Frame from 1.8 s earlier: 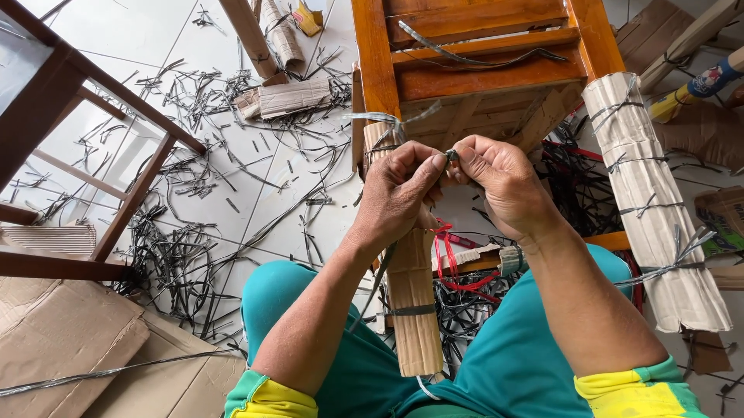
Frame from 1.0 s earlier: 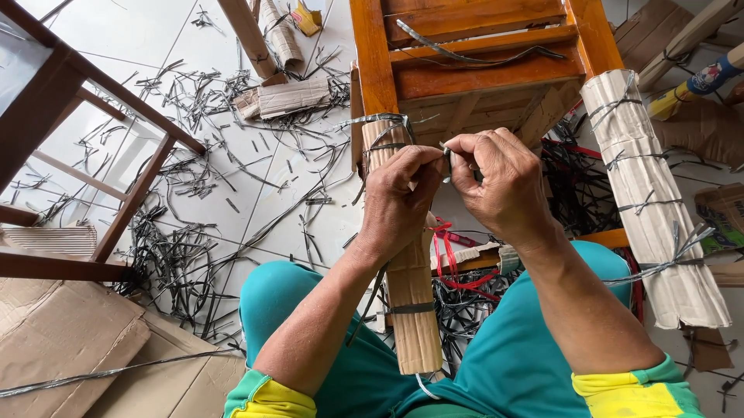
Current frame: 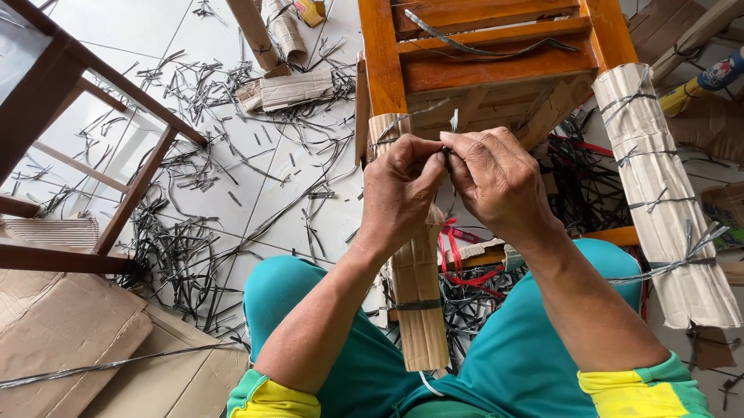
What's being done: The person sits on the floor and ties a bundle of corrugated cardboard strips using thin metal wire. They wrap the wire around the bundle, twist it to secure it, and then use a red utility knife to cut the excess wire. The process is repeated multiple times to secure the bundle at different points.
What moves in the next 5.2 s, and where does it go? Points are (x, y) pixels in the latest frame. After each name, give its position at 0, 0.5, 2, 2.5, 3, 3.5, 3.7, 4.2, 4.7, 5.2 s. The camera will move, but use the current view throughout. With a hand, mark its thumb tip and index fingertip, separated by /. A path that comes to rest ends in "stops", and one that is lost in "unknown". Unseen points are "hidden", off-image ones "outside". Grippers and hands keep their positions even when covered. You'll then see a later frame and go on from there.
dark grey plastic twine strip: (448, 152) (451, 152) (443, 162) (448, 159) (448, 156) (453, 165) (453, 167) (451, 158) (461, 165) (458, 166)
left hand: (438, 156)/(443, 147) (443, 159)/(446, 151) (436, 169)/(419, 146) (440, 165)/(415, 143) (440, 159)/(411, 138) (443, 166)/(424, 142) (446, 165)/(427, 143) (445, 164)/(421, 142) (450, 170)/(436, 144) (443, 171)/(432, 146)
right hand: (448, 150)/(444, 144) (459, 150)/(450, 144) (445, 164)/(443, 161) (459, 155)/(448, 150) (454, 151)/(446, 143) (452, 164)/(456, 163) (453, 163)/(454, 163) (460, 158)/(454, 144) (471, 163)/(464, 159) (467, 161)/(461, 156)

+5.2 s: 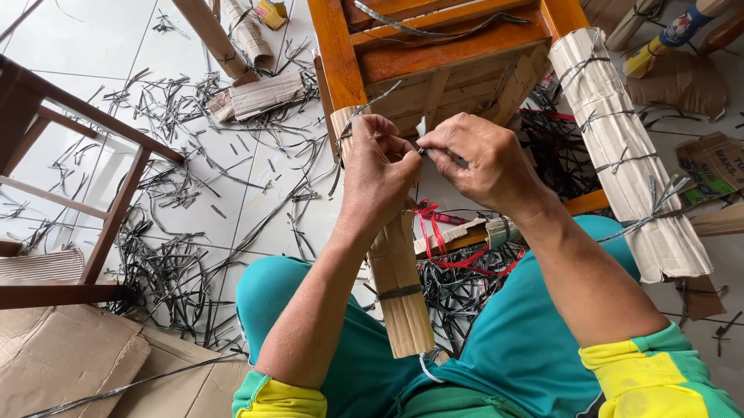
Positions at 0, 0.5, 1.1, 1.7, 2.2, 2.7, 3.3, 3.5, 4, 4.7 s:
dark grey plastic twine strip: (420, 151) (426, 145) (418, 142) (420, 143) (419, 140) (428, 151) (423, 143) (422, 157) (438, 154) (420, 105)
left hand: (407, 157)/(394, 134) (413, 159)/(423, 154) (404, 139)/(415, 139) (405, 141)/(409, 147) (407, 146)/(415, 138) (412, 134)/(413, 130) (408, 144)/(408, 135) (411, 155)/(414, 140) (408, 162)/(405, 164) (348, 111)/(351, 126)
right hand: (426, 145)/(420, 140) (434, 144)/(427, 142) (425, 144)/(427, 123) (433, 131)/(437, 138) (427, 134)/(428, 136) (431, 131)/(427, 131) (427, 136)/(425, 135) (423, 147)/(422, 143) (451, 125)/(449, 123) (483, 100)/(485, 96)

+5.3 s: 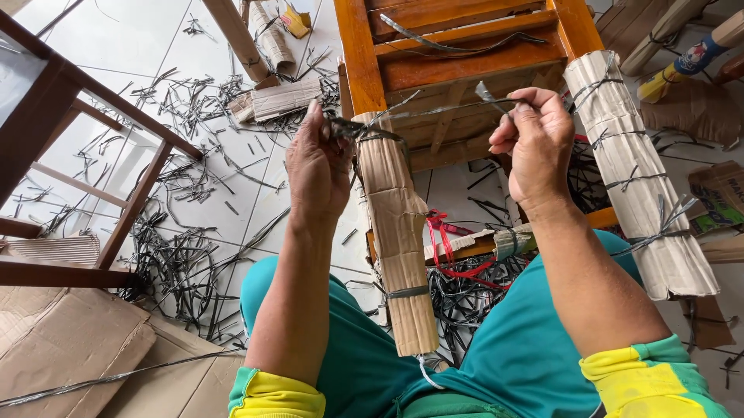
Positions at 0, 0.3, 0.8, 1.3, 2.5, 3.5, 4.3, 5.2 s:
dark grey plastic twine strip: (430, 111) (447, 119) (431, 134) (412, 126) (392, 148) (414, 145) (412, 150) (414, 162)
dark grey plastic twine strip: (349, 128) (297, 114) hidden hidden hidden (299, 191) stops
left hand: (318, 108)/(327, 121) (316, 116)/(260, 75) (301, 113)/(268, 111) (365, 127)/(377, 132) (321, 112)/(329, 109) (415, 152)/(415, 144) (409, 138)/(404, 140) (423, 149)/(422, 157)
right hand: (521, 104)/(516, 97) (541, 107)/(539, 90) (507, 92)/(506, 94) (456, 124)/(460, 131) (450, 169)/(452, 188) (432, 135)/(421, 111) (457, 126)/(457, 140) (426, 143)/(427, 151)

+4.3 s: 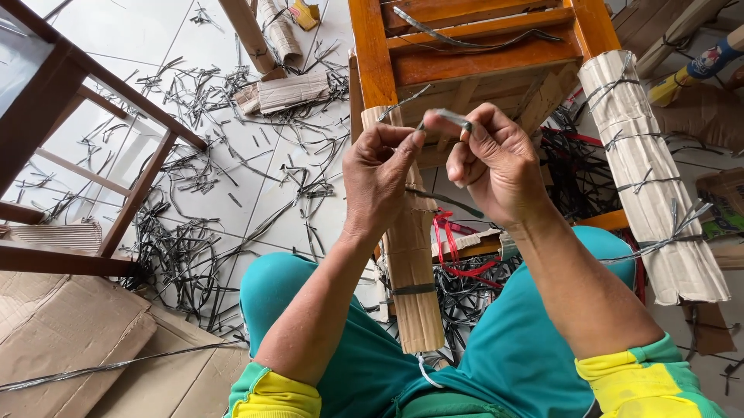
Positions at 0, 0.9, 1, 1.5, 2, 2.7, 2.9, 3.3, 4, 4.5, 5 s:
dark grey plastic twine strip: (424, 145) (426, 157) (426, 157) (417, 158) (439, 155) (434, 155) (439, 155) (433, 153) (439, 169) (450, 159) (419, 155)
left hand: (422, 133)/(416, 135) (437, 144)/(434, 152) (440, 151)/(433, 156) (431, 143)/(428, 145) (437, 154)/(446, 140) (435, 148)/(439, 153) (447, 141)/(453, 142) (434, 147)/(444, 149) (451, 150)/(455, 163) (448, 158)/(460, 169) (427, 135)/(434, 126)
right hand: (472, 122)/(471, 136) (439, 138)/(439, 146) (436, 139)/(438, 148) (435, 141)/(433, 138) (450, 131)/(452, 130) (441, 133)/(443, 137) (452, 126)/(454, 130) (445, 135)/(446, 140) (443, 149)/(440, 139) (469, 124)/(471, 141) (460, 132)/(444, 143)

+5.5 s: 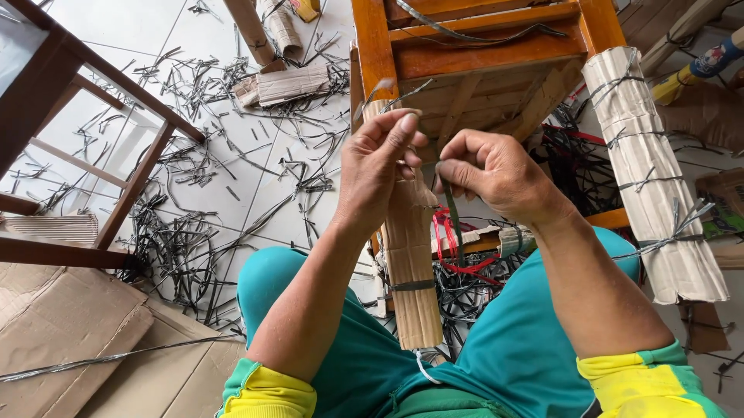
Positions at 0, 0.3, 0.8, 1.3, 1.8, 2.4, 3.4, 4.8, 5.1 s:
dark grey plastic twine strip: (432, 157) (467, 140) (424, 137) (431, 145) (481, 106) (459, 124) (452, 135) (447, 143) (461, 143)
left hand: (410, 117)/(415, 114) (458, 175)/(456, 175) (428, 132)/(428, 136) (428, 132)/(438, 135) (456, 161)/(449, 176) (443, 168)/(448, 169) (436, 159)/(446, 162) (438, 153)/(447, 157) (453, 167)/(458, 170)
right hand: (436, 167)/(432, 166) (472, 118)/(472, 125) (439, 164)/(431, 171) (435, 170)/(428, 173) (465, 126)/(460, 133) (460, 129)/(452, 130) (453, 151)/(448, 147) (461, 136)/(441, 137) (463, 134)/(455, 140)

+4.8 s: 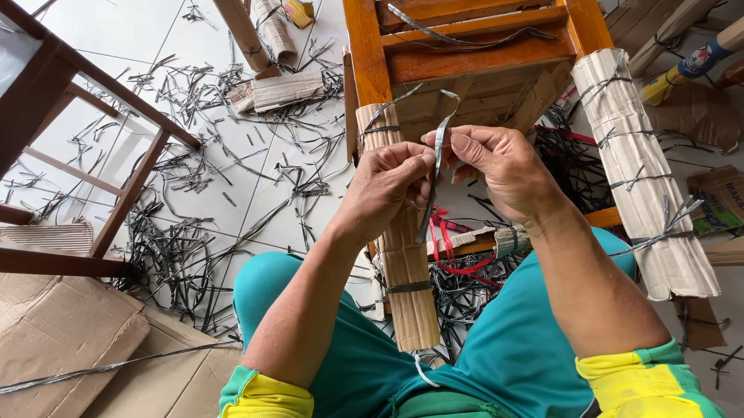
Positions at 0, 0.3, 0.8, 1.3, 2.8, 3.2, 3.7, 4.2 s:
dark grey plastic twine strip: (439, 145) (454, 145) (437, 138) (448, 166) (439, 162) (423, 136) (327, 121) (313, 123)
left hand: (432, 156)/(440, 159) (446, 169)/(452, 172) (409, 128)/(421, 131) (450, 163)/(450, 176) (419, 146)/(426, 150) (322, 112)/(326, 114) (249, 131)/(243, 129) (271, 133)/(261, 128)
right hand: (453, 138)/(434, 140) (455, 137)/(448, 142) (462, 122)/(451, 177) (442, 147)/(446, 148) (451, 139)/(443, 143) (505, 100)/(501, 106) (483, 143)/(486, 139) (396, 157)/(388, 157)

